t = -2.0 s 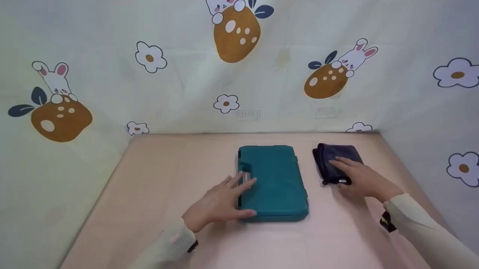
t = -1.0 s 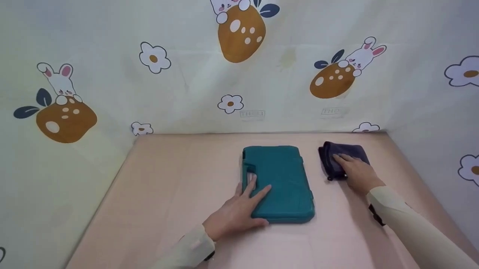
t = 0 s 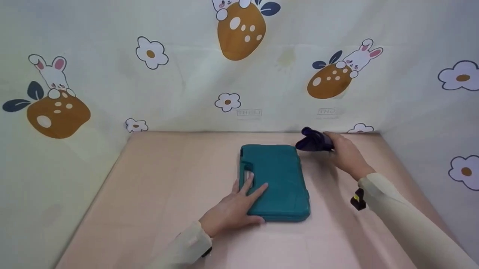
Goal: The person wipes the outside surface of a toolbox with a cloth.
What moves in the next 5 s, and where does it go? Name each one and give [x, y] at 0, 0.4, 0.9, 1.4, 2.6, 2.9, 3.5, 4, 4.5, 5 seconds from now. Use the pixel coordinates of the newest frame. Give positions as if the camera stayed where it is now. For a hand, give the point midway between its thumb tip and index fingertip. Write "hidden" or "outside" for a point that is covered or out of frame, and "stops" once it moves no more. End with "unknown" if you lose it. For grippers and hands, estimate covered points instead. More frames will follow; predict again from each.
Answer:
dark purple folded cloth: [315, 141] [295, 131] [257, 133] [248, 147] [248, 147] [248, 147] [256, 146] [266, 146] [273, 145] [280, 144]
right hand: [325, 145] [305, 135] [263, 135] [250, 149] [252, 150] [253, 151] [260, 150] [269, 150] [277, 149] [285, 148]

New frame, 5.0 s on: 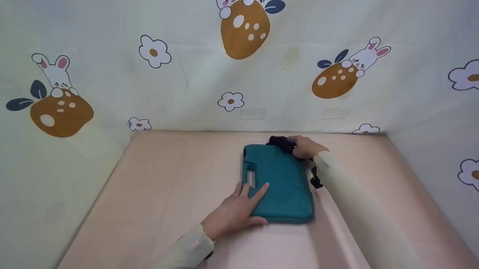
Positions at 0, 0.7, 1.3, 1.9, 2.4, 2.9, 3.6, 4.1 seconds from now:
dark purple folded cloth: [284, 144] [292, 146] [296, 147] [299, 149] [302, 151] [303, 154] [305, 160] [307, 164]
right hand: [288, 149] [295, 150] [298, 153] [300, 157] [302, 160] [303, 163] [305, 169] [306, 174]

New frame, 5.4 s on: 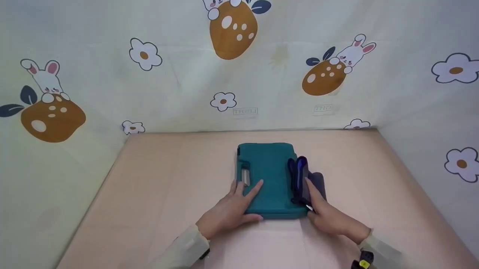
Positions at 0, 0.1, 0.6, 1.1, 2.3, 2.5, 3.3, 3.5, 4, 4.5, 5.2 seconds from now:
dark purple folded cloth: [304, 183] [304, 184] [304, 184] [304, 182] [282, 128] [262, 131] [257, 144] [257, 144] [258, 144] [265, 145] [279, 146]
right hand: [304, 196] [304, 197] [304, 196] [304, 194] [282, 138] [266, 138] [251, 156] [251, 156] [253, 156] [262, 157] [276, 155]

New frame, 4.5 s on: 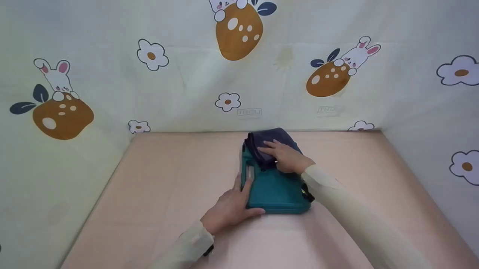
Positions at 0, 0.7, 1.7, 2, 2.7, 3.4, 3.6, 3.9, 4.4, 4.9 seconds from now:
dark purple folded cloth: [269, 146] [282, 146] [289, 147] [290, 148] [293, 152] [294, 158] [294, 160] [295, 164] [292, 164] [284, 162]
right hand: [265, 157] [280, 155] [286, 156] [287, 157] [289, 162] [290, 168] [290, 170] [289, 173] [285, 174] [273, 173]

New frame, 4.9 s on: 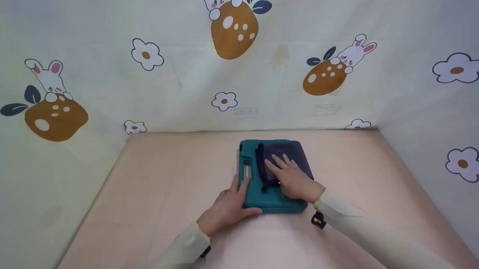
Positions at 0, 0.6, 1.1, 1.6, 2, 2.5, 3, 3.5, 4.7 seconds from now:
dark purple folded cloth: [281, 161] [264, 158] [255, 157] [254, 160] [254, 162] [258, 168] [262, 175] [267, 181] [285, 184]
right hand: [270, 172] [255, 171] [248, 175] [248, 178] [250, 180] [249, 187] [256, 193] [272, 198] [302, 197]

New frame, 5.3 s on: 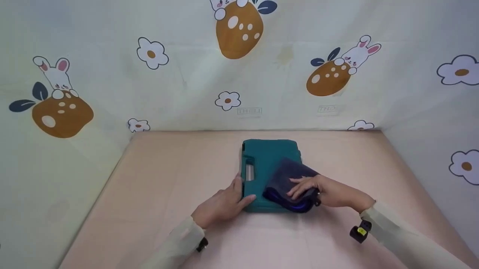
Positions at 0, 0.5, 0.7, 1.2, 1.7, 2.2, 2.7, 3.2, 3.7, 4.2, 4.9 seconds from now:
dark purple folded cloth: [290, 184] [292, 186] [289, 186] [271, 194] [262, 198] [261, 201] [259, 208] [262, 211] [272, 212] [281, 212] [307, 211]
right hand: [300, 199] [295, 200] [291, 201] [268, 210] [257, 214] [254, 221] [256, 231] [259, 232] [269, 232] [279, 232] [313, 223]

